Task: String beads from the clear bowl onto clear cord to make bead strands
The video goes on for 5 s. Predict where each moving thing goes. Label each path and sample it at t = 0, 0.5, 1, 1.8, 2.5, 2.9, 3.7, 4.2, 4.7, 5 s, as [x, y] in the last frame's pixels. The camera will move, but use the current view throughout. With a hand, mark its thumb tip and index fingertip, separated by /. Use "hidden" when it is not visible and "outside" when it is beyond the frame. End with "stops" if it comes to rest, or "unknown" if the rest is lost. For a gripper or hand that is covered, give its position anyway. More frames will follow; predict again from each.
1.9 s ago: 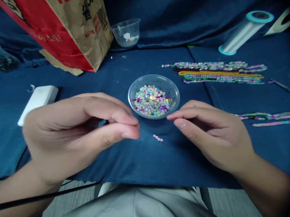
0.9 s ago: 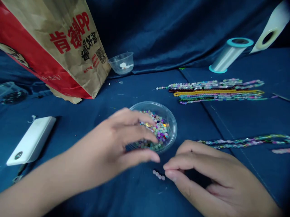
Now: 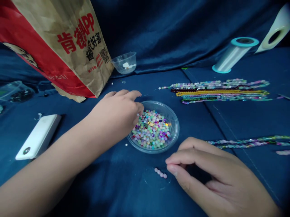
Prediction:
clear cord with pale pink beads: [160, 173] [162, 174] [159, 179] [160, 177] [160, 177] [159, 178] [155, 178] [162, 175] stops
small pale pink bead: hidden hidden [147, 169] [149, 168] [153, 173] [155, 177] [146, 192] hidden hidden hidden
left hand: [137, 115]/[138, 115] [141, 132]/[145, 128] [150, 172]/[149, 165] [150, 171]/[155, 167] [152, 176]/[162, 172] [155, 182]/[159, 176] [118, 214]/[115, 206] [153, 192]/[156, 195] [155, 192]/[159, 194] [156, 197]/[157, 193]
right hand: [176, 163]/[167, 171] [176, 161]/[171, 171] [173, 167]/[165, 175] [168, 172]/[162, 179] [167, 176]/[161, 186] [166, 177]/[162, 186] [162, 185]/[157, 199] [164, 193]/[158, 202] [165, 184]/[159, 200] [169, 190]/[161, 187]

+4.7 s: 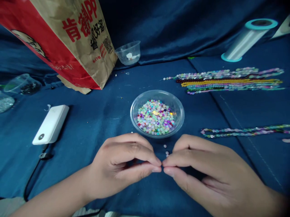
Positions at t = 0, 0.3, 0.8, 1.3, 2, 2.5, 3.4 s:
left hand: [160, 168]/[165, 169] [162, 173]/[162, 169] [156, 171]/[156, 167] [156, 166]/[161, 163] [149, 120]/[149, 120] [156, 114]/[157, 116] [154, 151]/[155, 146]
right hand: [170, 163]/[164, 175] [173, 168]/[167, 164] [178, 159]/[173, 167] [169, 165]/[162, 167] [175, 152]/[170, 163] [178, 151]/[171, 159] [175, 154]/[169, 161]

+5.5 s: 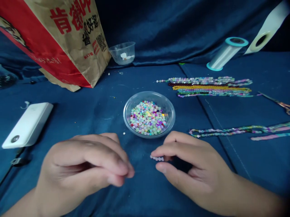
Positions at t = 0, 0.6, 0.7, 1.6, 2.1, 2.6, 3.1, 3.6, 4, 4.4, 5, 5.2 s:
small whitish bead: hidden hidden hidden hidden hidden hidden hidden [147, 139] [144, 146] [149, 149] [153, 155] [155, 157]
right hand: [159, 163]/[151, 160] [159, 167]/[154, 170] [160, 164]/[156, 174] [158, 165]/[152, 168] [161, 160]/[155, 165] [166, 154]/[159, 159] [170, 149]/[163, 158] [170, 146]/[164, 154] [170, 152]/[162, 157] [167, 155]/[159, 161] [165, 154]/[159, 163] [165, 155]/[160, 164]

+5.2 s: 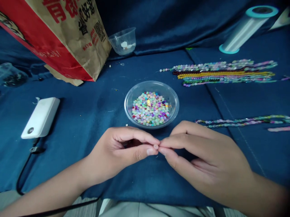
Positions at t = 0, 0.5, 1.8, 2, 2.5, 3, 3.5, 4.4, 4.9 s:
clear cord with pale pink beads: [159, 147] [158, 146] [160, 153] [160, 153] [163, 148] [159, 147] [153, 147] [155, 145] [153, 150]
small pinkish white bead: hidden hidden hidden hidden hidden hidden hidden [142, 125] [143, 135]
left hand: [157, 151]/[161, 145] [158, 152]/[164, 146] [154, 155]/[158, 155] [156, 162]/[165, 162] [156, 158]/[162, 153] [150, 152]/[157, 149] [143, 121]/[150, 118] [144, 124]/[143, 121] [145, 137]/[147, 134]
right hand: [167, 145]/[161, 153] [164, 143]/[159, 150] [163, 152]/[155, 147] [165, 157]/[160, 163] [165, 152]/[158, 151] [166, 152]/[157, 157] [168, 147]/[160, 152] [170, 139]/[162, 145] [166, 146]/[157, 151]

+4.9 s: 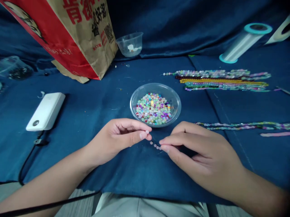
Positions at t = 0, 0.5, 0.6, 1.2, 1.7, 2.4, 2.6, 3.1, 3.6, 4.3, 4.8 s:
small pinkish white bead: [147, 132] [151, 136] [151, 137] [151, 138] [154, 143] [157, 153] [155, 153] [142, 144] [140, 145] [147, 139] [148, 141]
left hand: [150, 134]/[151, 131] [151, 138]/[158, 135] [151, 138]/[158, 136] [152, 141]/[159, 137] [154, 147]/[160, 142] [154, 150]/[165, 150] [151, 148]/[159, 150] [144, 138]/[149, 139] [139, 145]/[145, 145] [148, 142]/[152, 139] [148, 142]/[156, 141]
right hand: [168, 143]/[160, 147] [165, 145]/[159, 150] [164, 145]/[158, 149] [166, 143]/[158, 147] [163, 144]/[158, 150] [162, 148]/[158, 156] [162, 149]/[157, 156] [165, 143]/[157, 148] [167, 141]/[160, 147] [165, 146]/[157, 151] [164, 146]/[156, 151]

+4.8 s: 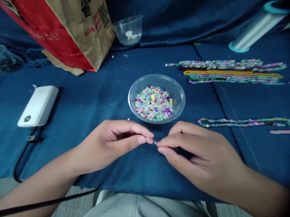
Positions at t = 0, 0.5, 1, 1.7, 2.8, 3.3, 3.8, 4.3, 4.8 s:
small pinkish white bead: [148, 139] [149, 141] [152, 144] [154, 150] hidden hidden hidden hidden hidden
left hand: [148, 140]/[156, 139] [148, 141]/[156, 141] [150, 148]/[154, 142] [127, 155]/[120, 155] [132, 119]/[141, 119] [153, 92]/[154, 93] [156, 94]/[154, 98] [157, 94]/[160, 97] [154, 112]/[159, 107]
right hand: [165, 145]/[157, 150] [165, 143]/[158, 149] [162, 146]/[156, 152] [158, 150]/[151, 154] [166, 146]/[158, 152] [167, 142]/[158, 147] [169, 144]/[159, 150] [169, 139]/[160, 149] [172, 130]/[163, 139]

